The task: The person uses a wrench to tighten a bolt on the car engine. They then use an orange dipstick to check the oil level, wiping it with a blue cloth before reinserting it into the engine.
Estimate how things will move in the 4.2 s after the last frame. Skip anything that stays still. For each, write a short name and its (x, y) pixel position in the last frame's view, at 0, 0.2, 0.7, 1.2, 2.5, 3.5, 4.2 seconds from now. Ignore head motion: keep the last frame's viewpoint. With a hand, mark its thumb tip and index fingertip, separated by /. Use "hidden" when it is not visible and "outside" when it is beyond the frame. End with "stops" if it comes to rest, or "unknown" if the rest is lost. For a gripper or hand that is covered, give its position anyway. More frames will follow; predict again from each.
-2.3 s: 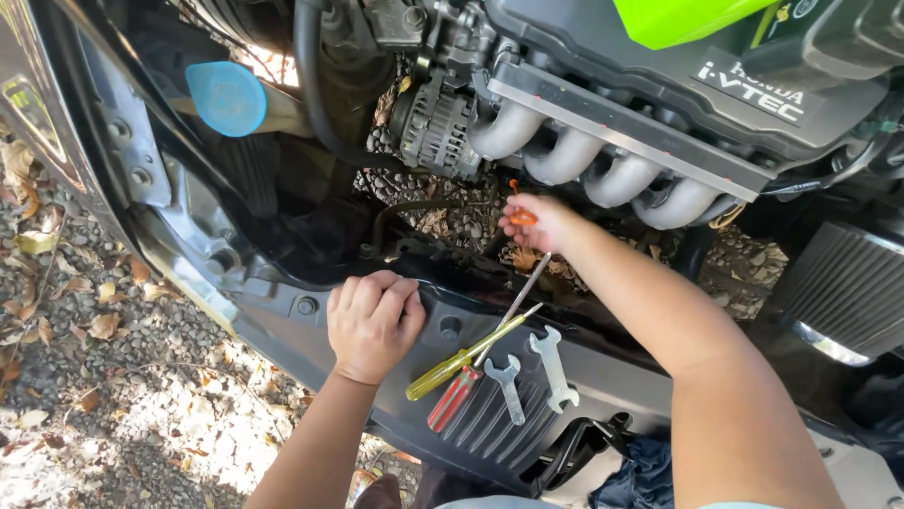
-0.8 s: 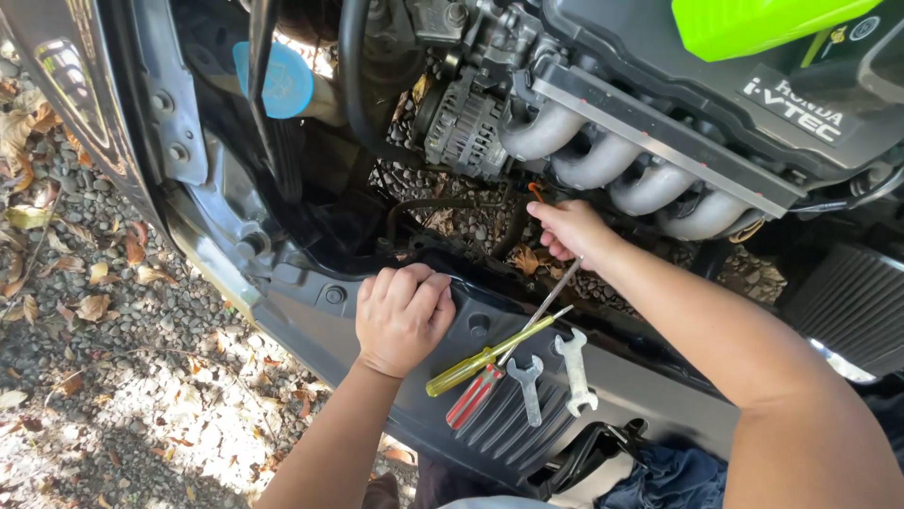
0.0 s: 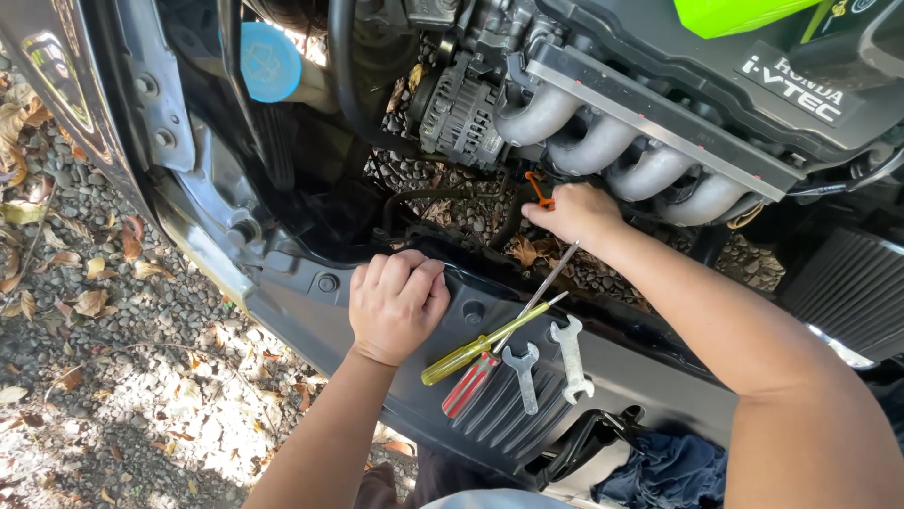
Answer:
orange-handled oil dipstick: (540, 192) (531, 178) (535, 202) (545, 202) (540, 203) (538, 201) (534, 215)
left hand: (436, 271)/(437, 266) (435, 273)/(436, 267) (437, 273)/(438, 267) (438, 276)/(437, 270) (508, 197)/(534, 188) (515, 199)/(536, 196) (517, 192)/(526, 188)
right hand: (526, 208)/(557, 219) (532, 205)/(539, 195) (536, 185)/(540, 183) (535, 178)/(517, 192) (539, 192)/(546, 225) (550, 220)/(552, 223) (527, 224)/(554, 225)

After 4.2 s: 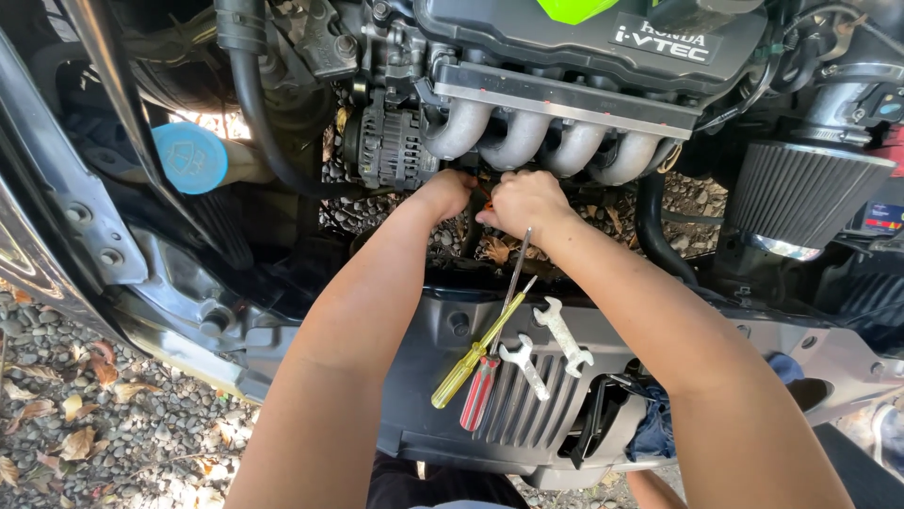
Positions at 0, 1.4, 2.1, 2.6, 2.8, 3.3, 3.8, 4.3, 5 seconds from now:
orange-handled oil dipstick: (489, 206) (495, 199) (499, 184) (508, 173) (512, 177) (503, 183) (489, 185) (488, 191) (484, 207)
left hand: (467, 191)/(475, 185) (473, 199)/(487, 188) (499, 191)/(504, 182) (507, 185)/(511, 171) (509, 189)/(514, 175) (499, 190)/(501, 178) (492, 196)/(492, 184) (496, 203)/(495, 195) (490, 219)/(488, 213)
right hand: (484, 216)/(509, 209) (497, 190)/(506, 209) (510, 195)/(509, 181) (525, 180)/(522, 171) (530, 186)/(528, 178) (523, 196)/(518, 187) (600, 300)/(598, 285) stops

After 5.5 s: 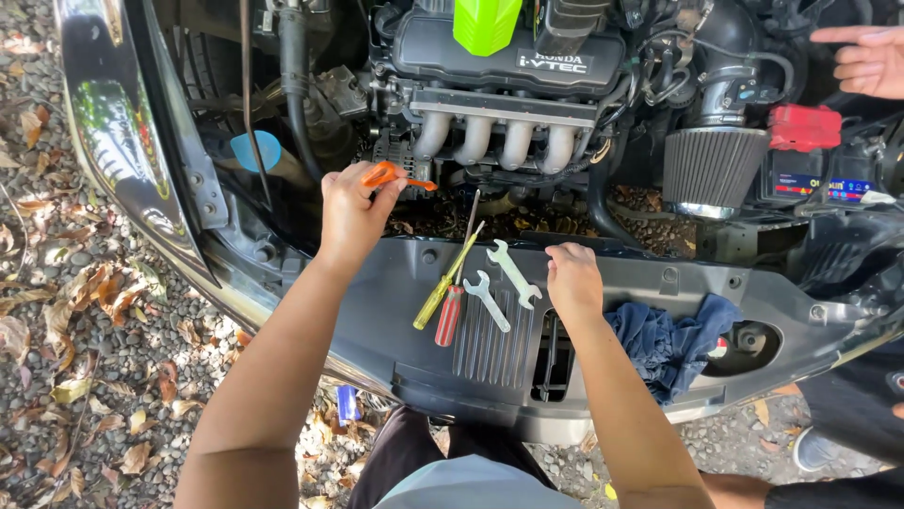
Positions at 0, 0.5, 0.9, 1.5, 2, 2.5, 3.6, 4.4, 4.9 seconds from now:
orange-handled oil dipstick: (400, 178) (338, 238) (312, 286) (317, 333) (306, 358) (301, 412) (327, 362) (315, 312) (282, 383)
blue cloth: (671, 344) (671, 344) (671, 344) (658, 338) (553, 399) (321, 381) (565, 287) (446, 334) (361, 339)
left hand: (401, 181)/(402, 180) (259, 258)/(253, 252) (159, 376)/(153, 375) (160, 415)/(156, 405) (158, 446)/(156, 432) (286, 421)/(277, 407) (178, 429)/(176, 419) (189, 409)/(193, 398) (265, 394)/(269, 375)
right hand: (552, 260)/(550, 253) (546, 254)/(545, 248) (564, 252)/(557, 233) (633, 344)/(657, 328) (630, 393)/(598, 348) (358, 352)/(352, 318) (637, 283)/(613, 242) (496, 305)/(485, 276) (352, 320)/(360, 297)

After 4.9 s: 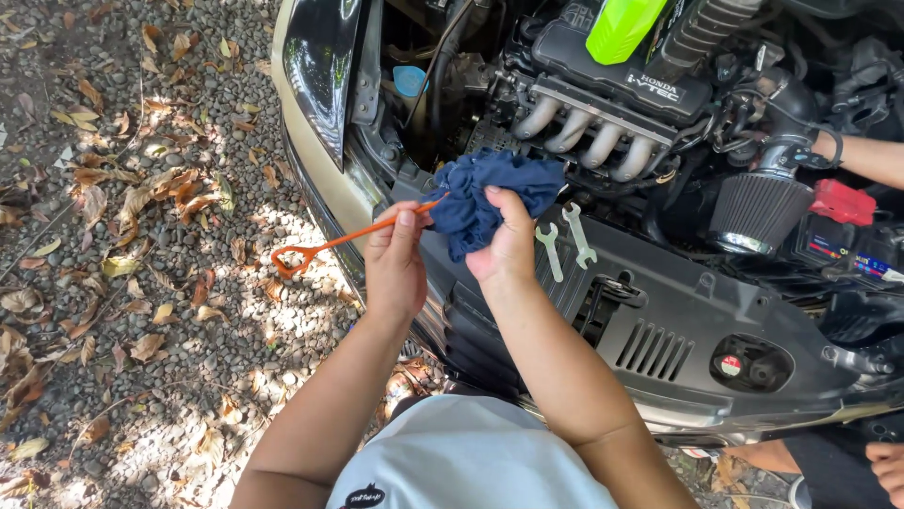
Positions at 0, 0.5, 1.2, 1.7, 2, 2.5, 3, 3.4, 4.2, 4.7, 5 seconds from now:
orange-handled oil dipstick: (421, 209) (401, 216) (389, 191) (429, 203) (393, 226) (381, 218) (436, 227) (434, 240) (419, 190) (477, 147) (480, 154)
blue cloth: (490, 195) (525, 186) (537, 205) (495, 181) (588, 173) (632, 207) (501, 207) (581, 213) (702, 296) (662, 311) (662, 311)
left hand: (407, 211)/(413, 200) (345, 226)/(355, 220) (348, 220)/(343, 213) (414, 213)/(415, 198) (378, 231)/(378, 218) (363, 224)/(363, 215) (424, 233)/(422, 221) (422, 242)/(422, 233) (412, 205)/(416, 191) (480, 181)/(492, 151) (487, 184)/(494, 162)
right hand: (484, 183)/(489, 176) (541, 175)/(538, 163) (564, 194)/(544, 177) (496, 168)/(505, 156) (597, 156)/(588, 153) (657, 180)/(645, 175) (511, 197)/(506, 190) (600, 196)/(595, 191) (661, 287)/(720, 265) (683, 237)/(727, 212) (676, 68)/(751, 60)

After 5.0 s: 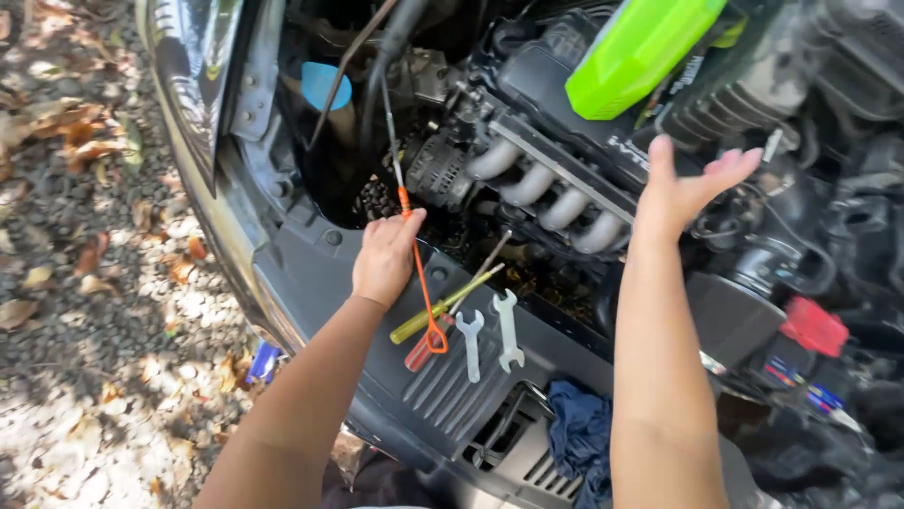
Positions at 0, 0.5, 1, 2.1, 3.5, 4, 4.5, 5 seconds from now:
orange-handled oil dipstick: (404, 199) (402, 202) (409, 201) (527, 183) (552, 235) (543, 241) (535, 245) (526, 232)
black oil bottle: (749, 82) (731, 97) (696, 206) (596, 271) (593, 262) (584, 265) (570, 265) (562, 267)
left hand: (408, 237)/(420, 213) (408, 234)/(417, 217) (416, 233)/(421, 217) (579, 272)/(593, 235) (552, 246)/(587, 208) (554, 261)/(547, 225) (533, 260)/(551, 228) (556, 228)/(557, 174)
right hand: (665, 142)/(756, 158) (706, 101)/(781, 133) (631, 228)/(732, 220) (575, 311)/(622, 263) (580, 298)/(627, 257) (576, 302)/(619, 260) (563, 303)/(595, 259) (566, 306)/(592, 261)

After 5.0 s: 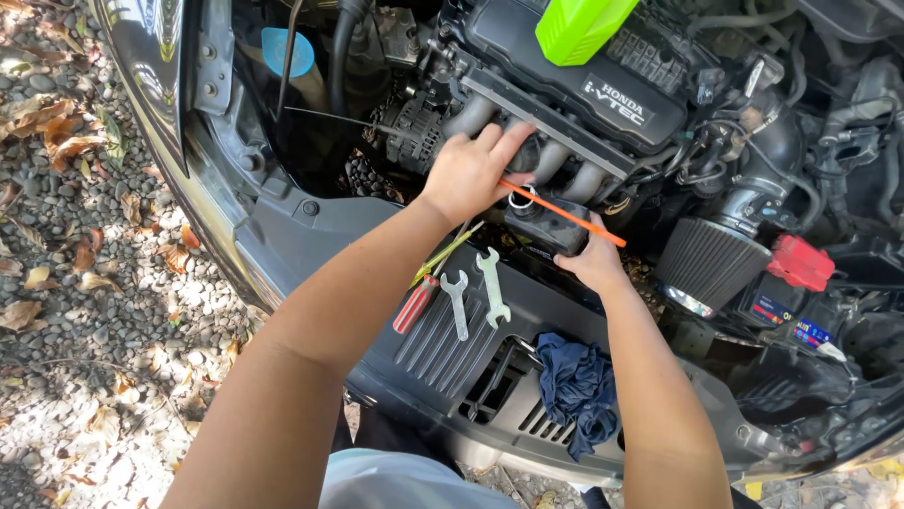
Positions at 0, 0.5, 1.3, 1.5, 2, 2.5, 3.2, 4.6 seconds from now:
orange-handled oil dipstick: (504, 184) (473, 140) (455, 177) (455, 176) (461, 183) stops
black oil bottle: (548, 222) (524, 216) (500, 227) (499, 228) (499, 240) (500, 246) (501, 252) (501, 255)
black bottle cap: hidden (459, 139) (441, 162) (442, 159) (445, 166) stops
left hand: (534, 178)/(530, 121) (480, 162)/(461, 113) (459, 185)/(436, 140) (458, 182)/(439, 137) (457, 192)/(441, 140) stops
right hand: (555, 261)/(579, 214) (534, 251)/(549, 208) (506, 254)/(518, 220) (505, 253)/(515, 222) (495, 260)/(508, 230) (491, 266)/(503, 235) (492, 261)/(506, 235) (488, 255)/(508, 238)

